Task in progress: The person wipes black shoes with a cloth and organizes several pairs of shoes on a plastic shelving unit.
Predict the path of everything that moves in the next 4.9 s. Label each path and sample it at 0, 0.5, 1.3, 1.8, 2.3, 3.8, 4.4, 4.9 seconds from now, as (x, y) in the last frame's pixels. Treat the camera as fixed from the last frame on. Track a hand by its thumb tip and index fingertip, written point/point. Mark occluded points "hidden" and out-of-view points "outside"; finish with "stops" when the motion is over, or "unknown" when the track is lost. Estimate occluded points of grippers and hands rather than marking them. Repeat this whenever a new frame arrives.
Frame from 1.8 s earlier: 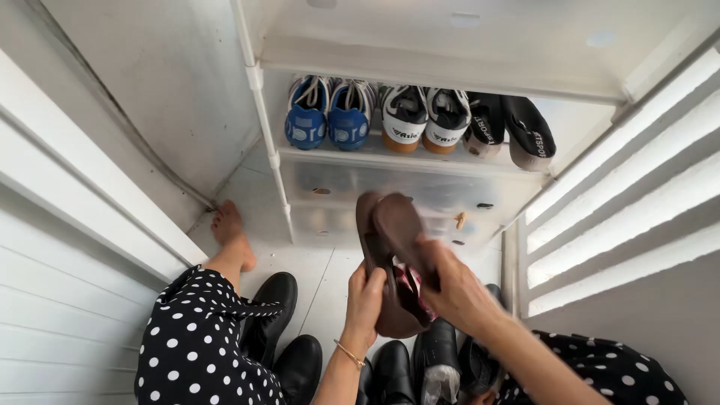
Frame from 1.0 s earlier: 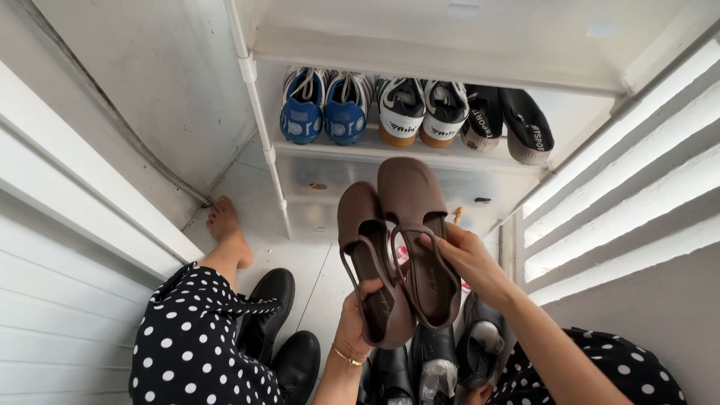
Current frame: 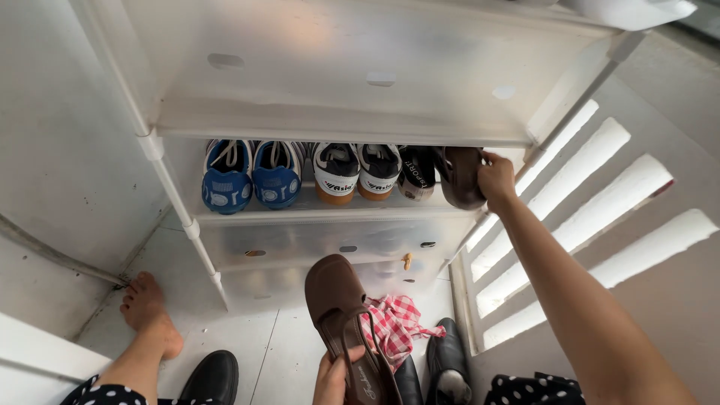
brown slingback sandal: (461, 177) (455, 162) (466, 166) stops
brown slingback sandal: (351, 328) (353, 339) (316, 316) (421, 225) (427, 159) (417, 161) stops
red and white checkered cloth: (394, 324) (394, 324) (394, 324) (394, 324) (394, 324) (386, 317) (435, 309) (459, 283)
translucent plastic door flap: (377, 62) (377, 62) (377, 62) (377, 62) (377, 62) (377, 62) (377, 62) (400, 56)
left hand: (356, 347)/(360, 341) (357, 342)/(350, 344) (288, 324)/(328, 319) (333, 327)/(354, 308) (345, 332)/(360, 320) (385, 340)/(376, 334) (385, 240)/(385, 214) (366, 110)/(369, 69)
right hand: (481, 167)/(479, 152) (464, 138)/(466, 132) outside/(350, 370) (449, 309)/(451, 292) (428, 168)/(437, 167) (411, 283)/(408, 261) (432, 255)/(428, 251) (464, 223)/(457, 227)

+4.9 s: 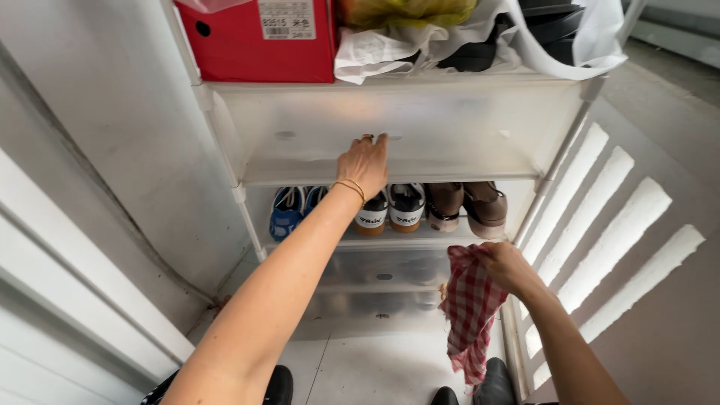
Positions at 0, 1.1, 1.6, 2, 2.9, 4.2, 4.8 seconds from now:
red and white checkered cloth: (472, 304) (477, 299) (478, 304) (479, 304) (492, 342) (377, 264) (365, 203)
translucent plastic door flap: hidden (389, 155) (391, 161) (391, 163) (383, 214) (374, 216) (393, 215)
translucent plastic door flap: (394, 126) (386, 106) (388, 116) (392, 122) (379, 125) stops
left hand: (381, 163)/(381, 135) (328, 140)/(327, 139) (316, 152)/(316, 150) (307, 150)/(303, 152) (316, 293)/(315, 278) (404, 256)/(421, 258) (358, 254)/(367, 256)
right hand: (480, 253)/(476, 258) (472, 254)/(478, 268) (480, 250)/(483, 264) (484, 254)/(486, 267) (490, 273)/(493, 281) (443, 273)/(441, 269) (411, 227)/(418, 215)

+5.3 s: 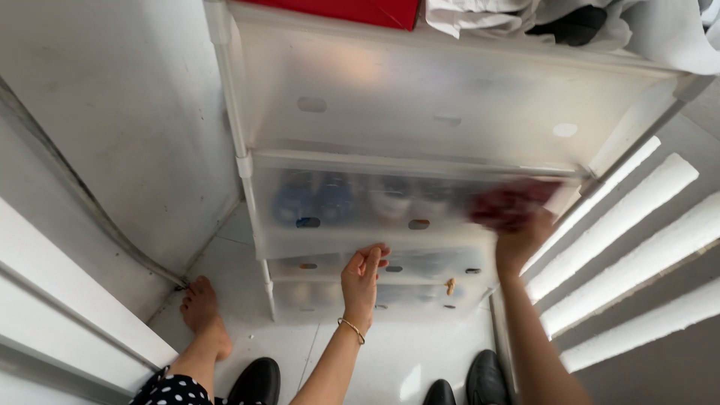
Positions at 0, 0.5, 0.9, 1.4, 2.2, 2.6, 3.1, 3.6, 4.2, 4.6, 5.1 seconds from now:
red and white checkered cloth: (512, 204) (322, 222) (594, 225) (606, 177) (406, 111) (403, 89) (561, 112) (290, 79) (547, 140) (420, 246) (466, 283)
translucent plastic door flap: (444, 99) (444, 99) (444, 99) (456, 91) (457, 63) (447, 49) (432, 42) (429, 47) (476, 67) (458, 71) (448, 104)
left hand: (379, 249)/(387, 249) (385, 254)/(383, 250) (380, 185)/(381, 166) (384, 99)/(342, 90) (356, 58)/(322, 18) (372, 54)/(337, 19) (359, 52)/(323, 19) (364, 58)/(320, 25) (370, 81)/(332, 45) (378, 90)/(339, 53) (380, 94)/(351, 98)
right hand: (502, 214)/(521, 201) (353, 241)/(342, 217) (589, 235)/(595, 232) (596, 201)/(619, 186) (411, 127)/(406, 113) (495, 141)/(497, 148) (471, 156)/(476, 157) (353, 141)/(351, 135) (542, 154)/(551, 141) (446, 263)/(436, 251) (493, 298)/(481, 292)

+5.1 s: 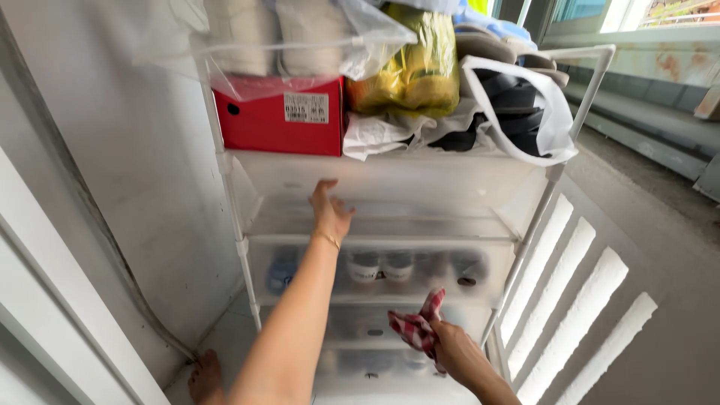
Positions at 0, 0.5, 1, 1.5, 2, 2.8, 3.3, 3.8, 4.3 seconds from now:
red and white checkered cloth: (419, 326) (431, 327) (443, 291) (488, 212) (481, 213) (490, 198) (489, 194) (490, 193) (485, 197)
translucent plastic door flap: (385, 186) (388, 189) (388, 173) (401, 175) (401, 171) (399, 163) (393, 159) (386, 162) (383, 163)
left hand: (333, 183)/(318, 187) (337, 232)/(341, 218) (359, 198)/(380, 179) (365, 238)/(366, 227) (376, 239)/(369, 231) (385, 230)/(372, 214) (370, 236)/(369, 210) (366, 220)/(382, 219) (368, 229)/(382, 230)
right hand: (440, 337)/(433, 334) (450, 333)/(448, 336) (455, 300)/(449, 292) (509, 198)/(482, 174) (504, 209)/(481, 172) (508, 195)/(481, 160) (507, 189)/(480, 156) (503, 184)/(478, 157) (508, 193)/(474, 158)

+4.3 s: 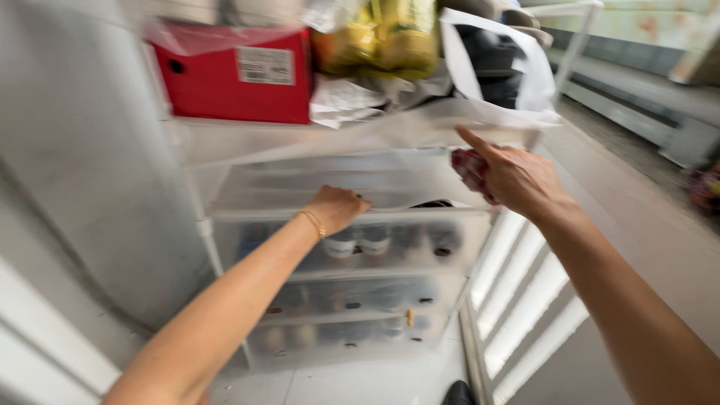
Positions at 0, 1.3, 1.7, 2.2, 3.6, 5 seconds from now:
red and white checkered cloth: (472, 172) (433, 327) (421, 316) (421, 310) (432, 314) (430, 313)
translucent plastic door flap: (362, 135) (341, 191) stops
small black shoe with paper stuffing: hidden outside outside outside (379, 366) (379, 366)
left hand: (348, 207)/(364, 207) (354, 319)/(362, 283) outside outside outside/(299, 399) outside
right hand: (497, 167)/(461, 129) (436, 310)/(422, 296) (431, 307)/(413, 288) (439, 301)/(421, 281) (452, 306)/(427, 283) (450, 303)/(428, 282)

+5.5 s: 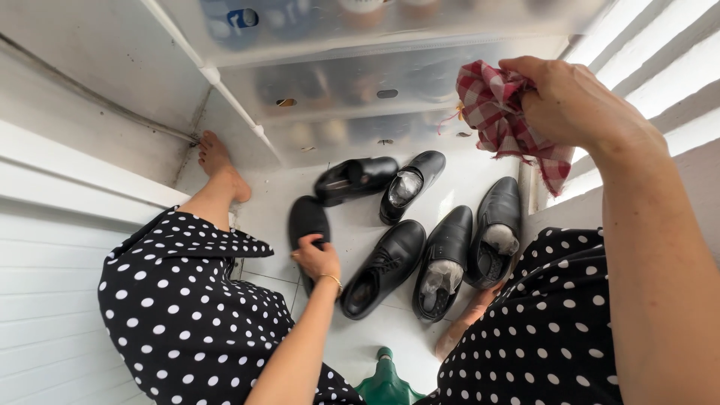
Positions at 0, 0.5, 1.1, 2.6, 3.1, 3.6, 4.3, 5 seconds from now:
red and white checkered cloth: (504, 115) (505, 115) (510, 128) (545, 106) outside outside (388, 275) (572, 108)
black lace-up shoe: (311, 242) (347, 257) (339, 262) (387, 161) (428, 171) (426, 200) (414, 166) (425, 207)
left hand: (326, 245)/(316, 237) (353, 254)/(325, 245) (349, 264)/(315, 256) (321, 182)/(375, 173) (359, 187)/(369, 220) (358, 192)/(356, 227) (341, 192)/(386, 217) (359, 201)/(436, 213)
right hand: (549, 101)/(509, 64) (540, 93)/(508, 63) (547, 103)/(508, 68) (585, 27)/(560, 38) (465, 16)/outside (436, 12)/outside (387, 310)/(365, 293) (618, 94)/(592, 65)

